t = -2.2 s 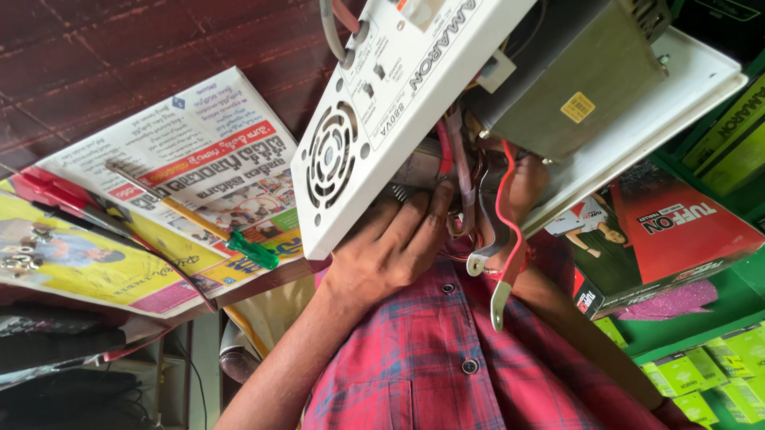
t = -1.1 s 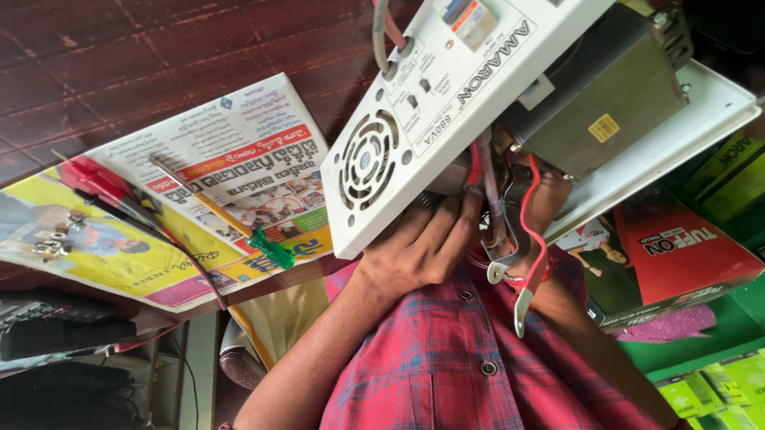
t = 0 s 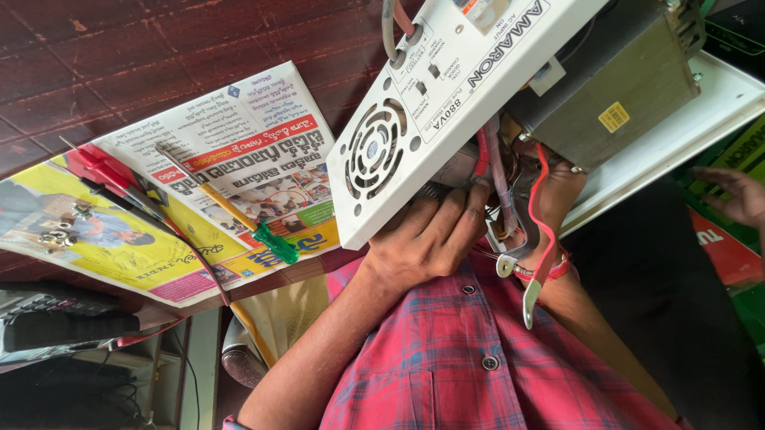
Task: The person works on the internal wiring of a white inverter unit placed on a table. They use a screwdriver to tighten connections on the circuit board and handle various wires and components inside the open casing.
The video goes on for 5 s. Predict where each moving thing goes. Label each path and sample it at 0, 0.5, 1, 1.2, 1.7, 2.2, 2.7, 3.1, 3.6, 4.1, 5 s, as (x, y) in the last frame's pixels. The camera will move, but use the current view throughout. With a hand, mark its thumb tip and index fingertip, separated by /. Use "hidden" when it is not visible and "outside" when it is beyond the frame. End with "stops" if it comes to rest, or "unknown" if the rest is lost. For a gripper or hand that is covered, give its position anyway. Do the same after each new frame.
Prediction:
white open inverter unit: (532, 105) (533, 110) (537, 109) (533, 110) (532, 130) (533, 114) (532, 116) (534, 113) (538, 109) (535, 103) (554, 120)
left hand: (468, 195)/(480, 181) (464, 198)/(480, 185) (466, 199)/(481, 184) (471, 202)/(485, 187) (468, 221)/(493, 205) (470, 233)/(492, 219) (468, 233)/(490, 219) (472, 229)/(494, 216) (475, 226)/(496, 210) (466, 223)/(488, 202) (477, 261)/(486, 247)
right hand: (613, 163)/(606, 160) (675, 166)/(670, 159) (654, 175)/(649, 163) (525, 209)/(530, 195) (534, 213)/(537, 210) (538, 206)/(538, 197) (542, 200)/(540, 198) (540, 200)/(539, 200) (536, 203)/(539, 199) (544, 201)/(539, 189) (567, 230)/(557, 205)

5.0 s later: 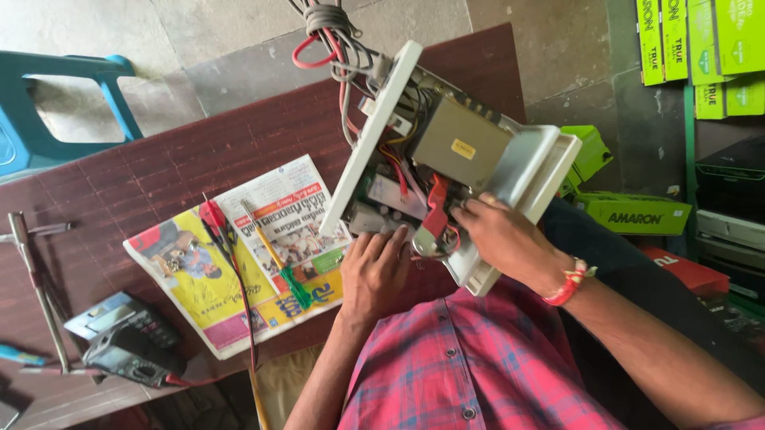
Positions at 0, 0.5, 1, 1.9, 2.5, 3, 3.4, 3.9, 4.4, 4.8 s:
left hand: (407, 247)/(404, 228) (444, 268)/(437, 257) (438, 280)/(431, 276) (480, 288)/(474, 262) (485, 282)/(478, 245) (491, 278)/(479, 238) (493, 270)/(482, 227) stops
right hand: (474, 229)/(460, 213) (511, 251)/(515, 246) (472, 224)/(457, 217) (466, 224)/(467, 208) (465, 204)/(471, 194) (467, 199)/(472, 193) (462, 195)/(471, 187) (463, 193)/(471, 186) (464, 192)/(472, 182) (468, 194)/(475, 190)

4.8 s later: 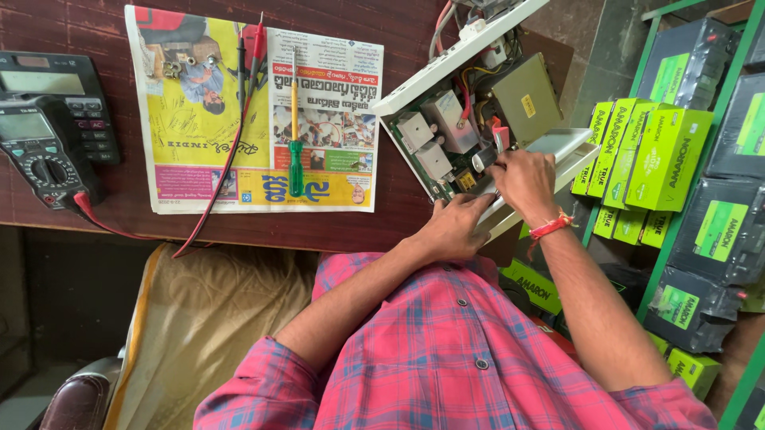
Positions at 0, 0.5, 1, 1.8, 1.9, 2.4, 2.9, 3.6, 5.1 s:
multicoloured wire bundle with white connector: hidden hidden hidden hidden hidden (497, 204) (482, 192) (493, 193) (481, 183)
thin red and black wire with connector: hidden hidden hidden hidden hidden (511, 214) (493, 199) (504, 197) (498, 181)
left hand: (484, 239)/(490, 193) (484, 245)/(488, 198) (485, 237)/(488, 196) (471, 194)/(480, 162) (470, 194)/(477, 160) (454, 211)/(454, 201) (431, 200)/(421, 197) (432, 202)/(422, 197) (437, 200)/(435, 192)
right hand: (489, 167)/(496, 167) (490, 173)/(502, 178) (497, 178)/(503, 176) (497, 165)/(501, 172) (498, 164)/(502, 170) (532, 186)/(530, 178) (525, 223)/(525, 216) (464, 230)/(472, 224) (444, 201)/(444, 196)

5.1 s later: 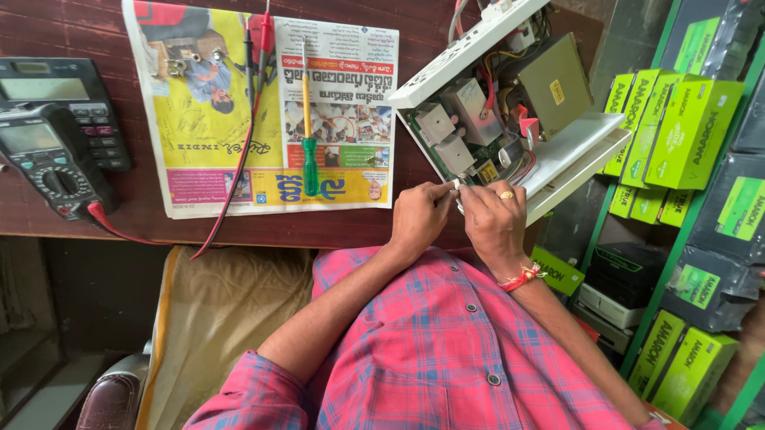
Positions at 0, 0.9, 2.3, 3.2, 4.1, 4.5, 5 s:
multicoloured wire bundle with white connector: (502, 176) (496, 175) (482, 181) (468, 186) (468, 185) (467, 181) (457, 179)
left hand: (455, 194)/(452, 185) (443, 196)/(452, 178) (446, 190)/(451, 178) (445, 180)/(433, 176) (447, 178)/(432, 176) (448, 177)/(432, 174) (442, 175)/(425, 170)
right hand: (463, 196)/(463, 191) (462, 191)/(463, 185) (473, 184)/(480, 172) (456, 185)/(472, 167) (459, 182)/(472, 174) (458, 186)/(471, 169) (449, 180)/(466, 166)

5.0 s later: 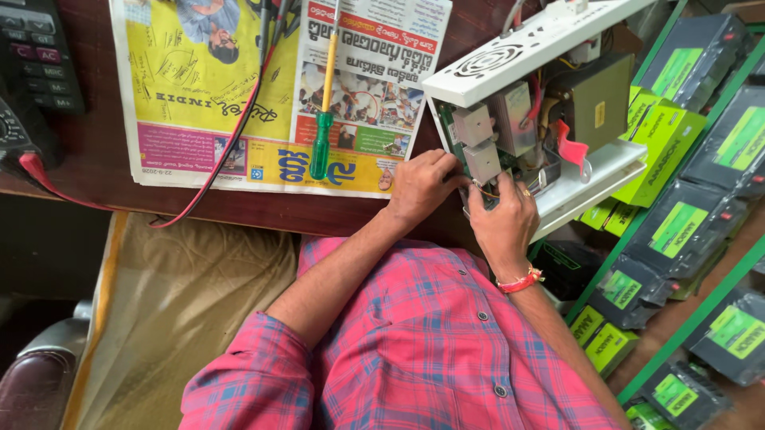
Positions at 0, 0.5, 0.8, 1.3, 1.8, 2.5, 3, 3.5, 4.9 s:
multicoloured wire bundle with white connector: (490, 193) (490, 197) (493, 198) (515, 197) stops
thin red and black wire with connector: hidden hidden hidden (522, 207) (518, 207) (521, 210) (543, 210) (546, 209) (538, 210)
left hand: (467, 181)/(451, 172) (465, 177)/(452, 171) (468, 184)/(457, 172) (465, 208)/(466, 201) (474, 218)/(472, 212) (476, 212)/(478, 204) (470, 212)/(471, 205) (463, 215)/(467, 209) (469, 226)/(474, 213)
right hand: (473, 188)/(495, 178) (477, 186)/(493, 182) (482, 197)/(501, 180) (549, 226)/(549, 218) (540, 236)/(539, 229) (500, 227)/(500, 219) (520, 235)/(523, 228) (527, 231)/(530, 225) (515, 231)/(518, 223)

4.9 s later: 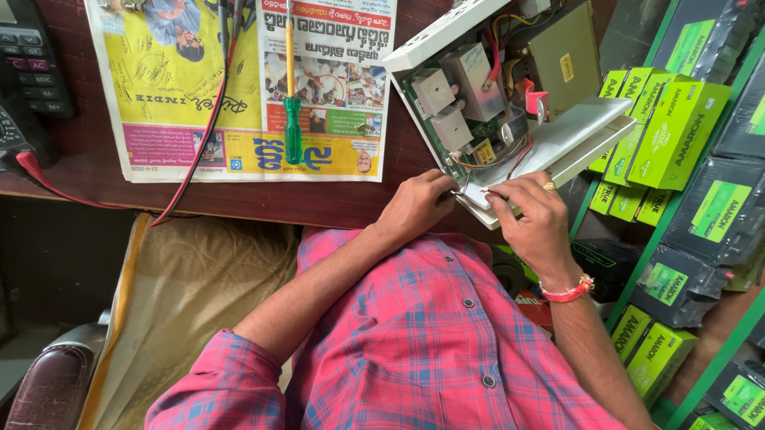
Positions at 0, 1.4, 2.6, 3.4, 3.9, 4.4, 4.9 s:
thin red and black wire with connector: (512, 172) (503, 171) (505, 171) (508, 170) (502, 165) (508, 164) (504, 158)
left hand: (452, 201)/(455, 187) (456, 183)/(461, 170) (454, 187)/(455, 181) (462, 194)/(465, 179) (459, 190)/(467, 176) (459, 176)/(459, 172) (465, 186)/(470, 172)
right hand: (493, 197)/(494, 188) (484, 196)/(482, 188) (486, 194)/(484, 186) (486, 193)/(484, 182) (469, 189)/(473, 182) (463, 186)/(469, 179) (478, 174)/(478, 167)

